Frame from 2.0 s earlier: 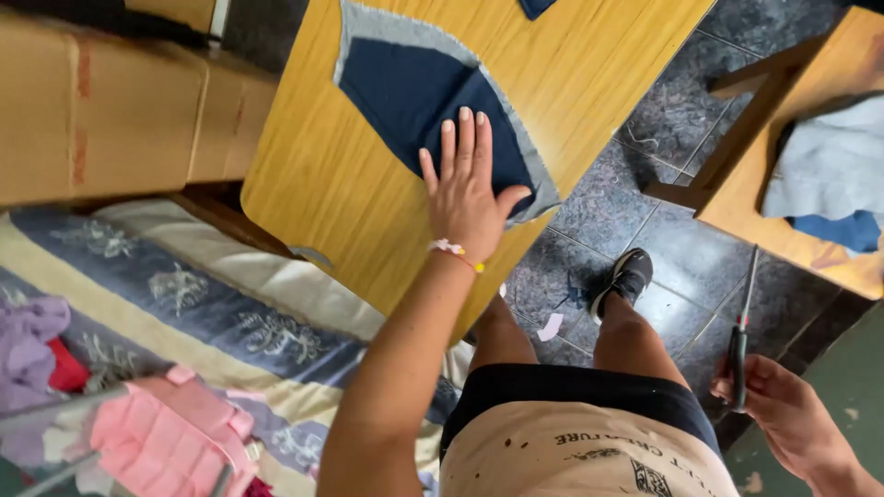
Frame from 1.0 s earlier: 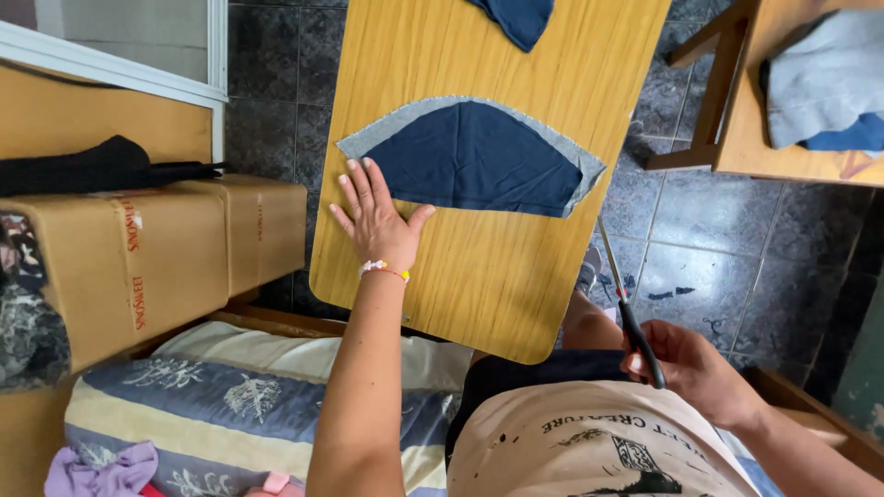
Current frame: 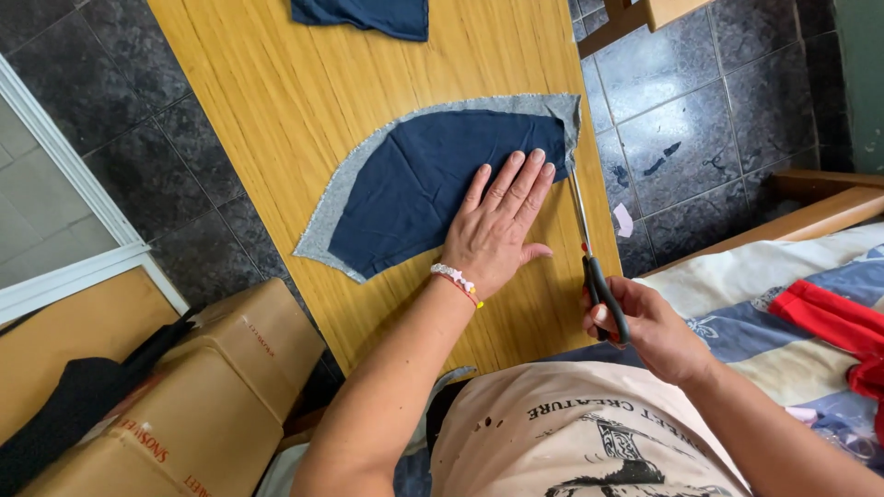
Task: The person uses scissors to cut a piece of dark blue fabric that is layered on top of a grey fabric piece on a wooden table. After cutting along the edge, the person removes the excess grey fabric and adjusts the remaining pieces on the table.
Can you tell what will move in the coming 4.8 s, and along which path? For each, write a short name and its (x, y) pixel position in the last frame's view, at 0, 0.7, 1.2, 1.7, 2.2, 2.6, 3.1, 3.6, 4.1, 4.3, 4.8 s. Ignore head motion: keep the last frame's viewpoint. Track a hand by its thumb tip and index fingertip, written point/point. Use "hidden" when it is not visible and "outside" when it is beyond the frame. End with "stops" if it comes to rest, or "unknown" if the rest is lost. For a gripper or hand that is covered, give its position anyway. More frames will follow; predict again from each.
black-handled scissors: (590, 262) (596, 261) (608, 266) (598, 272) (593, 270) (587, 249) (585, 240) stops
grey curved fabric piece: (401, 120) (401, 120) (401, 120) (395, 130) (407, 123) (404, 124) (402, 125) (400, 131) (400, 131) (400, 131) (577, 162)
left hand: (549, 251)/(552, 170) (554, 191)/(558, 173) (564, 168)/(551, 183) (589, 141)/(592, 154) (574, 151)/(582, 162) (579, 143)/(584, 153) (581, 151)/(592, 153) (548, 170)/(571, 112) (564, 248)/(559, 134) (549, 155)/(560, 91) (568, 125)/(580, 144)
right hand: (587, 312)/(585, 309) (595, 307)/(589, 309) (609, 325)/(606, 314) (590, 328)/(611, 327) (591, 329)/(606, 326) (581, 305)/(601, 302) (576, 291)/(594, 290) (571, 289)/(589, 292) (568, 286)/(582, 295) (571, 286)/(589, 291) (576, 288)/(598, 291)

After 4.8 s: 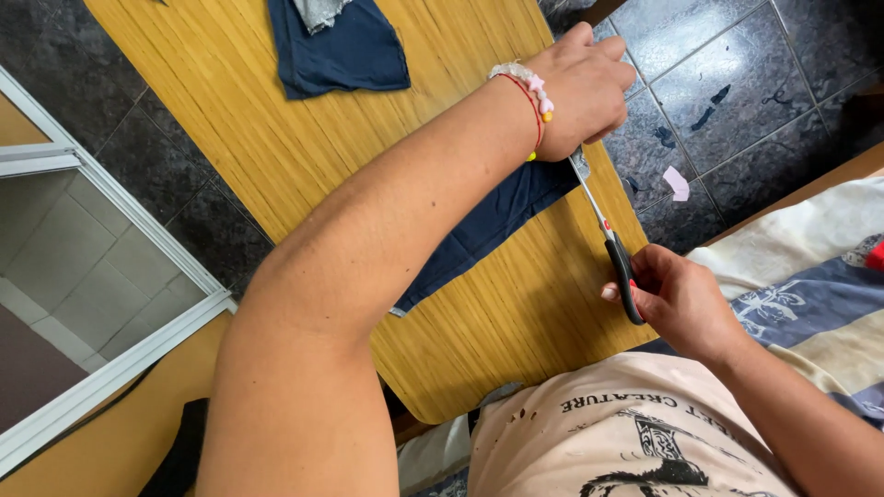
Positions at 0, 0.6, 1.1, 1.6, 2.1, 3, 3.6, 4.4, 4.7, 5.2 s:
black-handled scissors: (609, 235) (612, 236) (614, 234) (616, 234) (616, 232) (607, 229) (604, 225) (610, 223) (606, 216) (604, 215)
dark blue curved fabric piece: (486, 224) (480, 206) (478, 207) (478, 207) (481, 206) (478, 202) stops
grey curved fabric piece: (580, 166) (568, 136) (562, 131) (561, 131) (562, 134) (561, 132) stops
left hand: (566, 126)/(583, 142) (541, 158)/(570, 132) (542, 159)/(562, 117) (552, 160)/(589, 109) (548, 158)/(593, 101) (548, 151)/(591, 82) (546, 155)/(591, 89) (545, 138)/(593, 76) stops
right hand: (605, 291)/(631, 291) (611, 294)/(634, 289) (613, 294)/(635, 289) (616, 299)/(640, 284) (614, 297)/(647, 269) (603, 292)/(634, 278) (596, 288)/(629, 277) (604, 284)/(635, 275) stops

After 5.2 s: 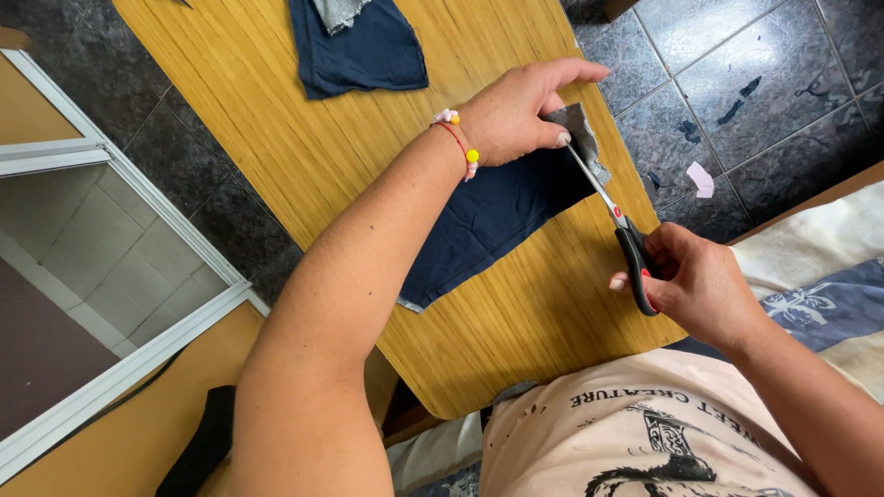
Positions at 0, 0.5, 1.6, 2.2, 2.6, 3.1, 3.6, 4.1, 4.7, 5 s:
black-handled scissors: (620, 220) (621, 220) (614, 210) (609, 205) (608, 203) (609, 201) (606, 199) stops
grey curved fabric piece: (580, 131) (579, 129) (578, 129) (578, 128) (581, 130) (582, 136) (580, 131) (580, 132) (562, 123) (560, 122)
left hand: (561, 138)/(609, 78) (560, 139)/(608, 77) (560, 144)/(602, 65) (564, 143)/(586, 34) stops
right hand: (613, 284)/(652, 273) (613, 283)/(647, 276) (605, 274)/(641, 267) (599, 268)/(634, 261) (602, 268)/(636, 258) (602, 265)/(639, 258) (598, 264)/(633, 256) (594, 262)/(632, 255) (598, 265)/(631, 260) (601, 261)/(626, 260)

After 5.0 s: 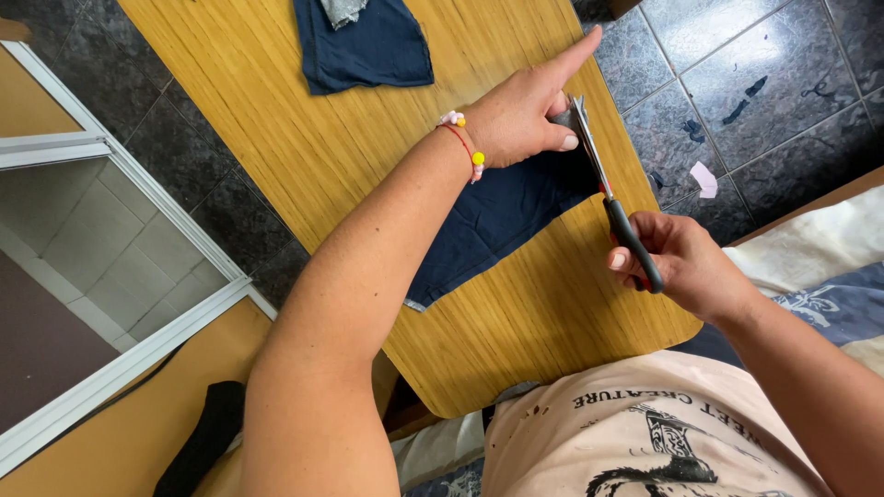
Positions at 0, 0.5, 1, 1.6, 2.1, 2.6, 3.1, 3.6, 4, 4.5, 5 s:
black-handled scissors: (609, 197) (673, 221) (734, 200) (719, 151) (716, 138) (687, 136) (680, 134) (669, 133) (674, 126) (673, 123) (678, 114)
dark blue curved fabric piece: (495, 203) (508, 208) (464, 212) stops
grey curved fabric piece: (566, 120) (595, 117) (424, 170) stops
left hand: (569, 140)/(600, 28) (572, 132)/(616, 22) (545, 126)/(557, 86) (621, 242)/(598, 138) (633, 238)/(605, 152) (628, 233)/(607, 152) (627, 231)/(605, 156) (629, 237)/(601, 159) (630, 240)/(599, 161) (632, 243)/(599, 164) (634, 247)/(599, 166)
right hand: (608, 261)/(633, 260) (711, 272)/(673, 289) (771, 263)/(815, 243) (768, 208)/(808, 168) (766, 187)/(817, 151) (726, 185)/(772, 157) (712, 186)/(755, 150) (703, 183)/(754, 152) (713, 176)/(768, 139) (713, 172)/(748, 142) (723, 167)/(749, 131)

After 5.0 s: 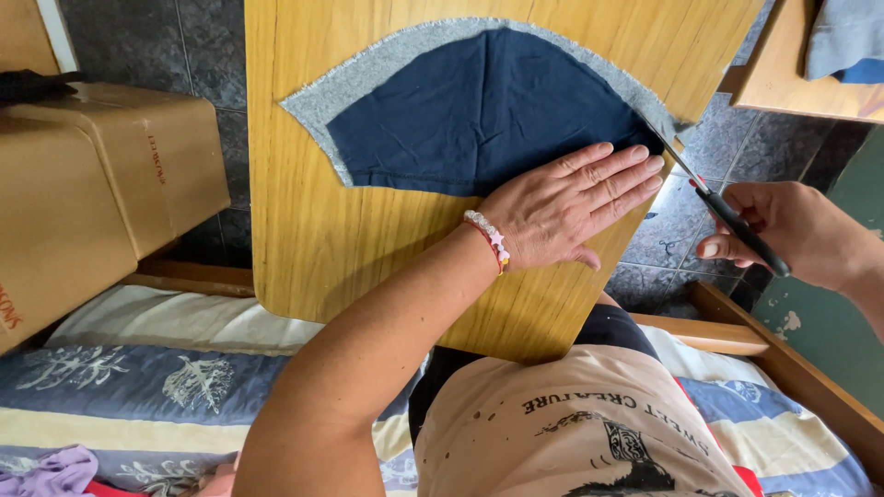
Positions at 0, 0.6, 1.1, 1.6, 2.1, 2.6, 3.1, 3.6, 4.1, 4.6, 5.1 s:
black-handled scissors: (706, 191) (706, 183) (702, 176) (698, 171) (698, 163) (697, 157) (695, 153) (691, 148) (684, 144) stops
right hand: (696, 256)/(737, 245) (702, 247)/(742, 238) (698, 241)/(734, 235) (693, 239)/(728, 234) (694, 230)/(733, 226) (696, 224)/(750, 222) (689, 220)/(742, 218) (685, 217)/(736, 215) (677, 212)/(731, 213) (677, 209)/(754, 199) (679, 205)/(754, 200)

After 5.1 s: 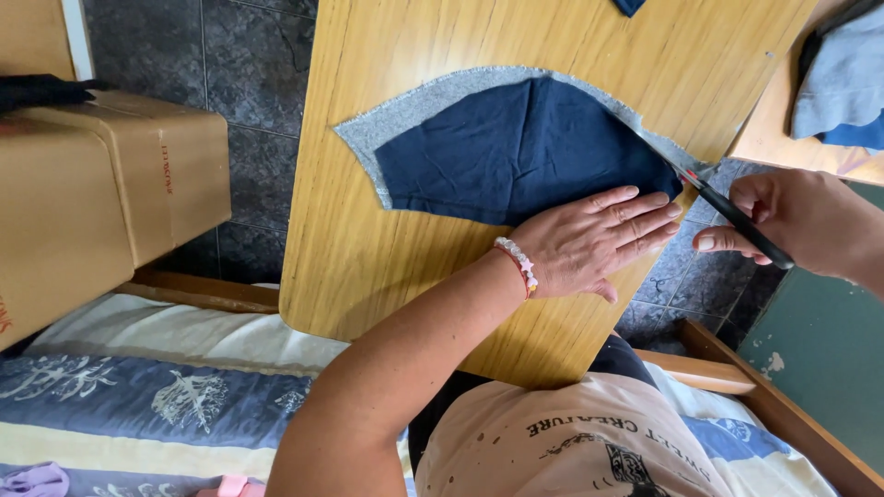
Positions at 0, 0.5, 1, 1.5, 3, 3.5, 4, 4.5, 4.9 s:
black-handled scissors: (698, 184) (695, 178) (690, 176) (687, 169) (681, 159) (686, 153) (675, 154) stops
left hand: (615, 301)/(676, 228) (616, 299)/(676, 226) (616, 299)/(678, 228) (617, 300)/(678, 228) (616, 306)/(677, 234) (533, 226)/(574, 139) (520, 243)/(564, 130) stops
right hand: (694, 243)/(764, 243) (690, 240)/(755, 222) (688, 239)/(760, 226) (684, 232)/(760, 216) (681, 226)/(741, 198) (688, 218)/(753, 194) (675, 215)/(749, 189) (670, 215)/(742, 193) (668, 210)/(739, 195)

